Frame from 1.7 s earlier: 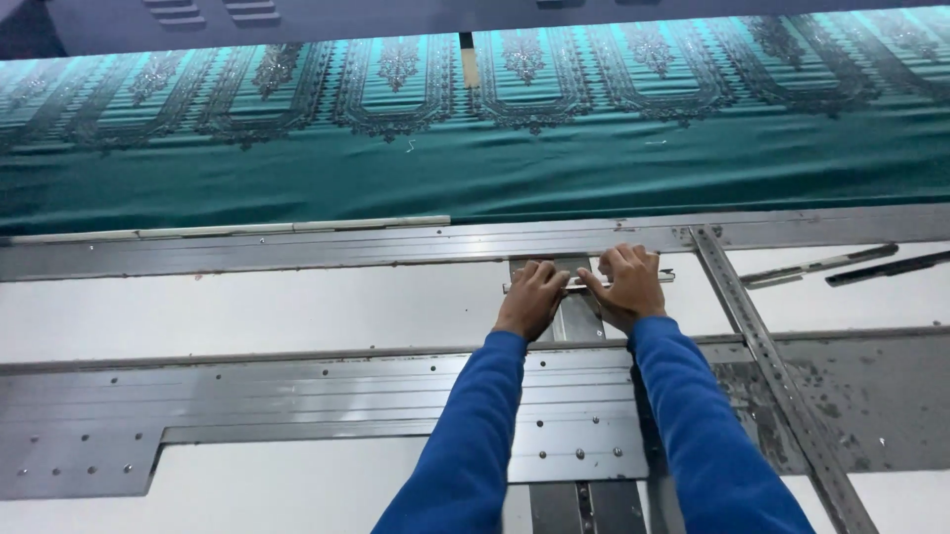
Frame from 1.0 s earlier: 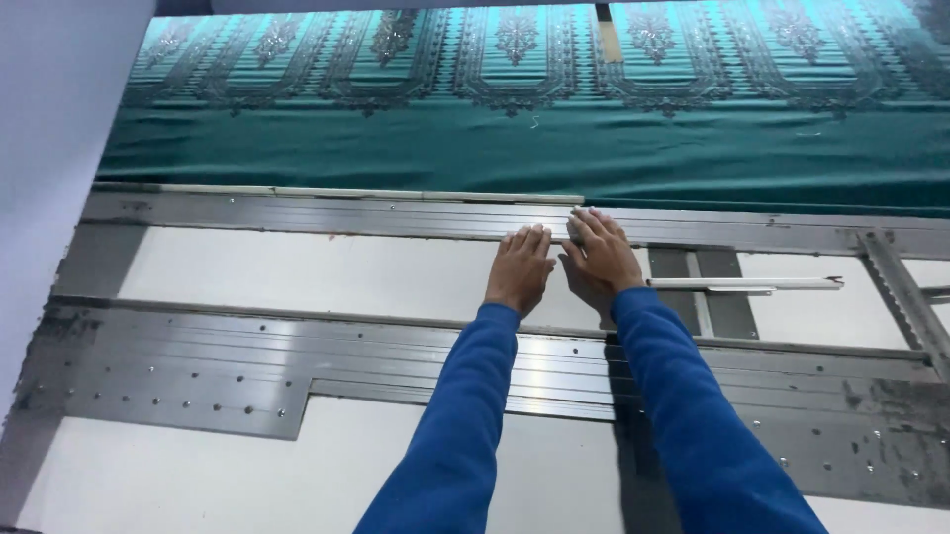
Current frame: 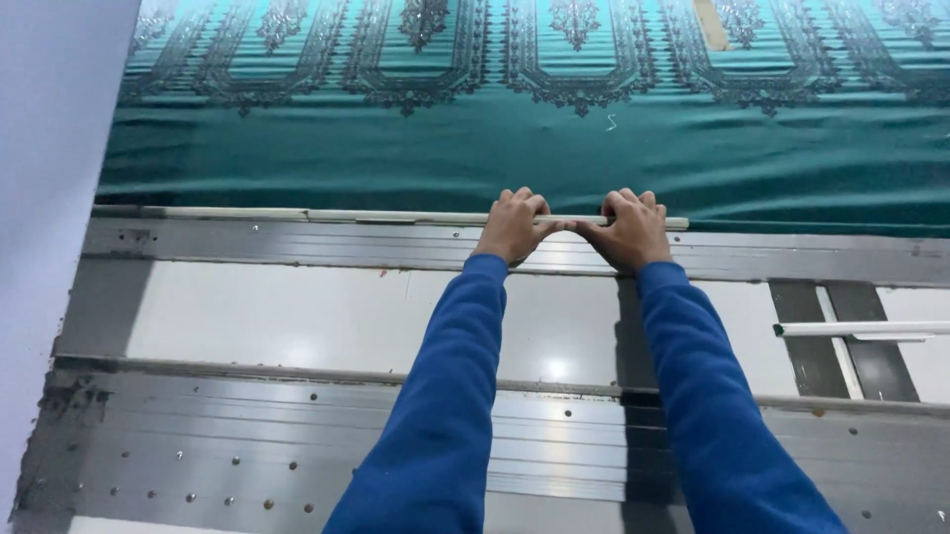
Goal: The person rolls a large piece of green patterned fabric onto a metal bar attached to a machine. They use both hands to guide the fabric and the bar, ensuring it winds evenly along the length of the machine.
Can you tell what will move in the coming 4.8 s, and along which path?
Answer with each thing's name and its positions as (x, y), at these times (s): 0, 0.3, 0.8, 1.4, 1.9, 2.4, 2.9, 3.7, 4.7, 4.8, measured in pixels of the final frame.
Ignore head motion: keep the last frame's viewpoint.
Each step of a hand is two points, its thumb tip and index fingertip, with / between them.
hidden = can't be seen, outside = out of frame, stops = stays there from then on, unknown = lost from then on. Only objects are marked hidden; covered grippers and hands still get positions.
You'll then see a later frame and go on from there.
cream plastic clamp strip: (582, 221) (584, 226) (587, 218) (609, 265) (643, 317) stops
cream plastic clamp strip: (393, 217) (393, 217) (393, 217) (393, 217) (393, 217) (393, 217) (402, 220) (408, 222) (412, 213) (422, 226)
left hand: (563, 229)/(544, 223) (562, 223)/(543, 224) (562, 210)/(540, 218) (588, 273)/(575, 258) (619, 336)/(606, 310) (447, 270)/(447, 247) (391, 227)/(392, 213) (394, 219)/(385, 220) (386, 208)/(375, 212) (394, 226)/(386, 221)
right hand: (567, 232)/(608, 229) (564, 229)/(605, 231) (564, 207)/(605, 225) (609, 246)/(635, 264) (637, 279)/(650, 290) (464, 255)/(470, 232) (392, 232)/(429, 221) (387, 221)/(431, 226) (400, 209)/(433, 213) (408, 215)/(440, 225)

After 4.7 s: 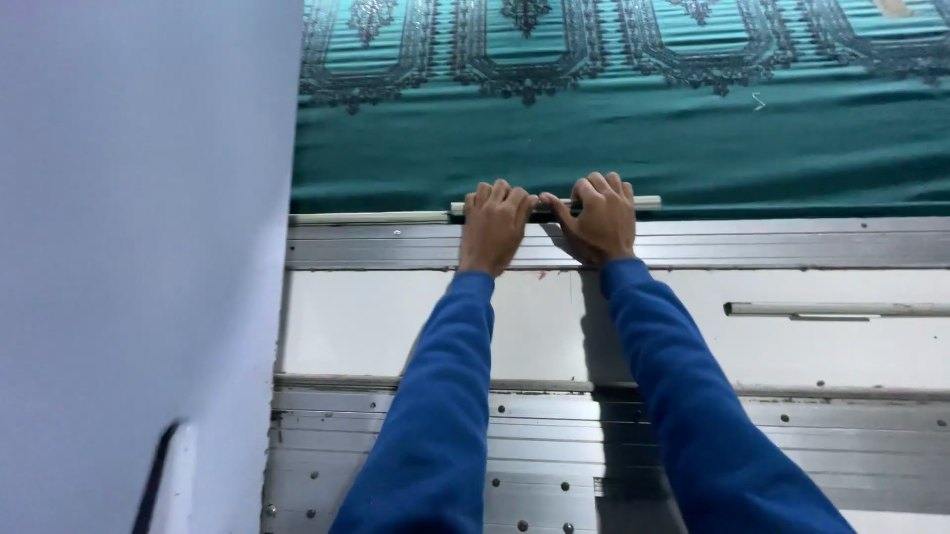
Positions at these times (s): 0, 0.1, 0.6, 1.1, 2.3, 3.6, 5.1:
cream plastic clamp strip: (557, 205) (571, 218) (612, 310) (635, 319) stops
cream plastic clamp strip: (371, 218) (371, 218) (371, 218) (350, 212) (354, 209) (375, 212) (360, 296)
left hand: (539, 200)/(521, 205) (551, 219)/(534, 214) (601, 321)/(582, 294) (393, 217)/(401, 202) (397, 192)/(401, 183) (390, 215)/(388, 209) (426, 289)/(423, 270)
right hand: (546, 201)/(579, 203) (559, 207)/(593, 216) (586, 197)/(617, 212) (416, 222)/(413, 204) (411, 191)/(410, 186) (402, 217)/(412, 209) (442, 259)/(444, 234)

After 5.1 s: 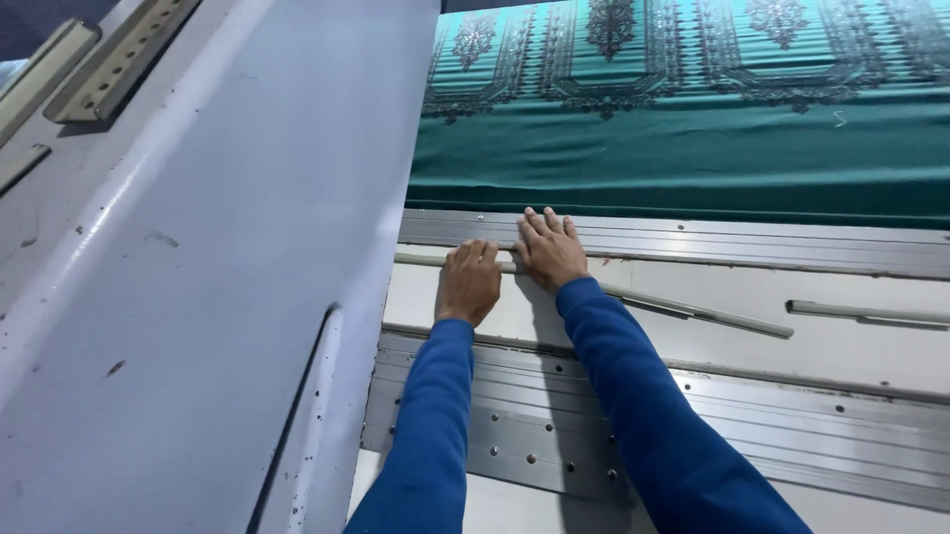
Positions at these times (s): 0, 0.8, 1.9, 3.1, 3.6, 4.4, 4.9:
cream plastic clamp strip: (445, 261) (489, 336) (489, 336) hidden hidden hidden hidden
left hand: (500, 264)/(498, 249) (565, 408)/(531, 354) outside unknown
right hand: (516, 241)/(519, 221) (614, 387)/(619, 340) outside unknown

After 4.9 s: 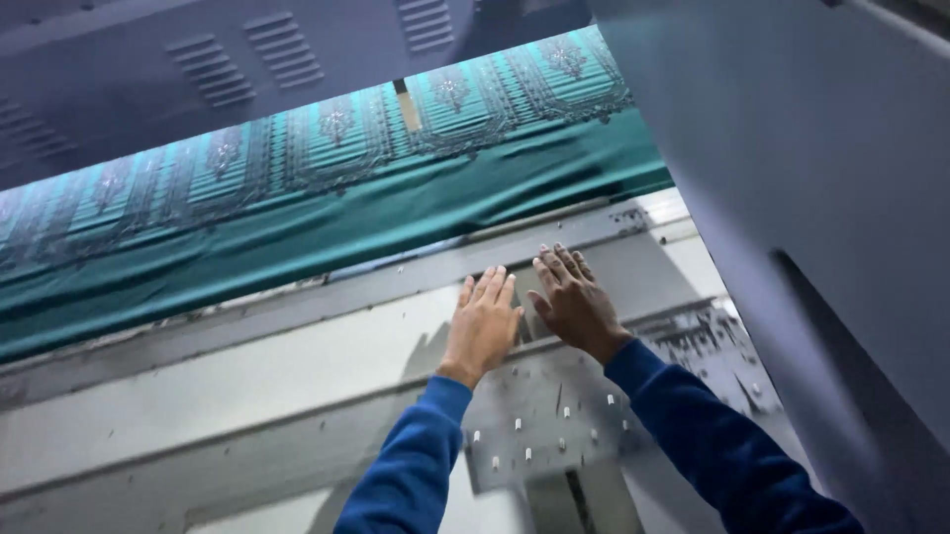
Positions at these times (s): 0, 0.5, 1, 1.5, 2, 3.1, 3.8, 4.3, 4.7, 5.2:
beige plastic clamp strip: (542, 218) (540, 219) (539, 219) (540, 219) (541, 221) (542, 222) (549, 221) (550, 220) (574, 281) (591, 278)
left hand: (524, 310)/(514, 278) (519, 215)/(513, 215) (517, 209)/(513, 207) (524, 209)/(521, 203) (519, 207)/(519, 211) (524, 198)/(520, 197) (511, 225)/(508, 213) (447, 254)/(440, 241) (436, 258)/(431, 245) (411, 237)/(407, 223)
right hand: (528, 294)/(535, 263) (536, 205)/(532, 197) (534, 198)/(533, 204) (535, 203)/(531, 197) (533, 207)/(528, 206) (525, 202)/(527, 195) (513, 221)/(515, 217) (512, 223)/(512, 217) (522, 291)/(524, 280) (421, 238)/(419, 224)

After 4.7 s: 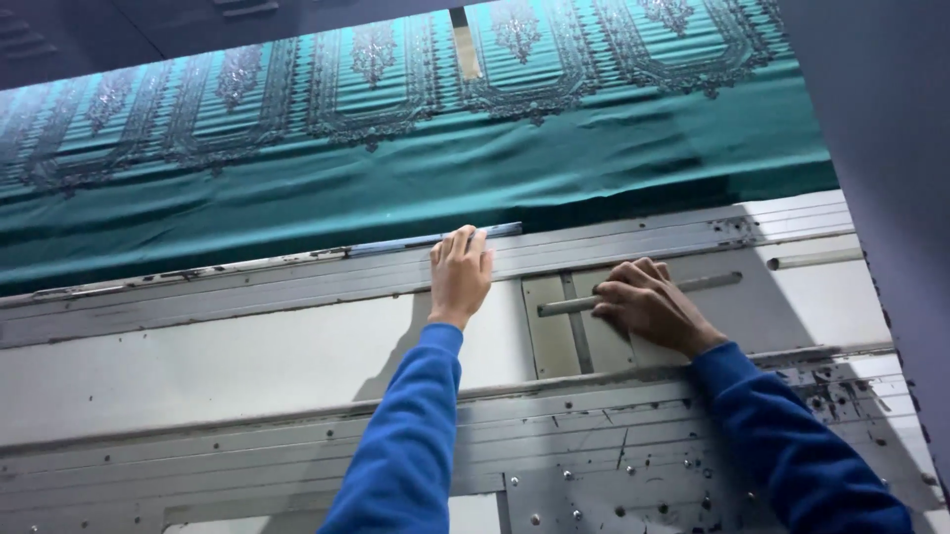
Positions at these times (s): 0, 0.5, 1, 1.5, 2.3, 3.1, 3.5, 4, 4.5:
beige plastic clamp strip: (641, 292) (662, 291) stops
blue clamp strip: (433, 240) (428, 238) (437, 237) (435, 234) (442, 225) (482, 305) (502, 319) stops
chipped white clamp strip: (260, 264) (260, 264) (260, 264) (260, 264) (260, 264) (260, 264) (260, 264) (260, 264) (285, 261)
left hand: (489, 252)/(484, 234) (459, 218)/(454, 200) (459, 215)/(459, 213) (449, 202)/(447, 208) (398, 290)/(397, 282) (228, 406)/(220, 368) (184, 385)/(186, 347) (242, 263)/(241, 241) (253, 249)/(253, 249)
right hand: (598, 314)/(601, 298) (468, 220)/(468, 202) (466, 210)/(468, 214) (456, 202)/(460, 207) (437, 241)/(439, 230) (280, 386)/(288, 357) (229, 358)/(241, 332) (281, 248)/(283, 225) (273, 246)/(277, 244)

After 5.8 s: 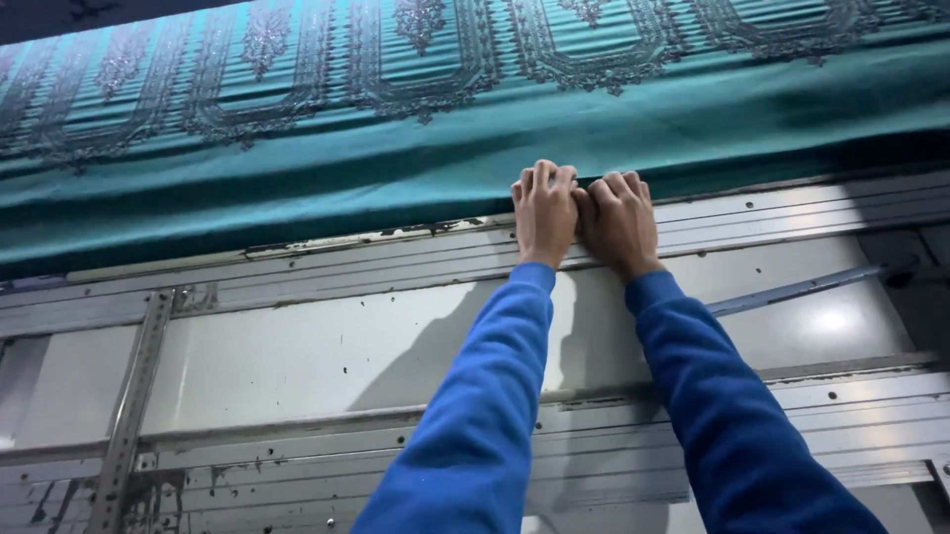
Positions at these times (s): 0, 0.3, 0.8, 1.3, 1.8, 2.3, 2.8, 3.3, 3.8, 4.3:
chipped white clamp strip: (582, 206) (582, 208) (549, 217) (593, 247) (624, 316) stops
chipped white clamp strip: (371, 237) (371, 237) (371, 237) (371, 237) (371, 237) (332, 239) (331, 240) (328, 228) (320, 300) (303, 338)
left hand: (576, 181)/(569, 180) (574, 196)/(562, 205) (584, 211)/(567, 219) (500, 272)/(488, 265) (412, 315)/(404, 273) (269, 278)/(277, 249) (275, 250)/(276, 247) (270, 228)/(267, 229) (270, 317)/(263, 307) (107, 268)/(106, 245)
right hand: (572, 193)/(592, 199) (579, 195)/(593, 205) (596, 195)/(609, 219) (624, 218)/(641, 243) (447, 272)/(451, 255) (290, 260)/(314, 237) (287, 251)/(318, 238) (290, 224)/(322, 231) (254, 230)/(290, 244) (142, 249)/(141, 235)

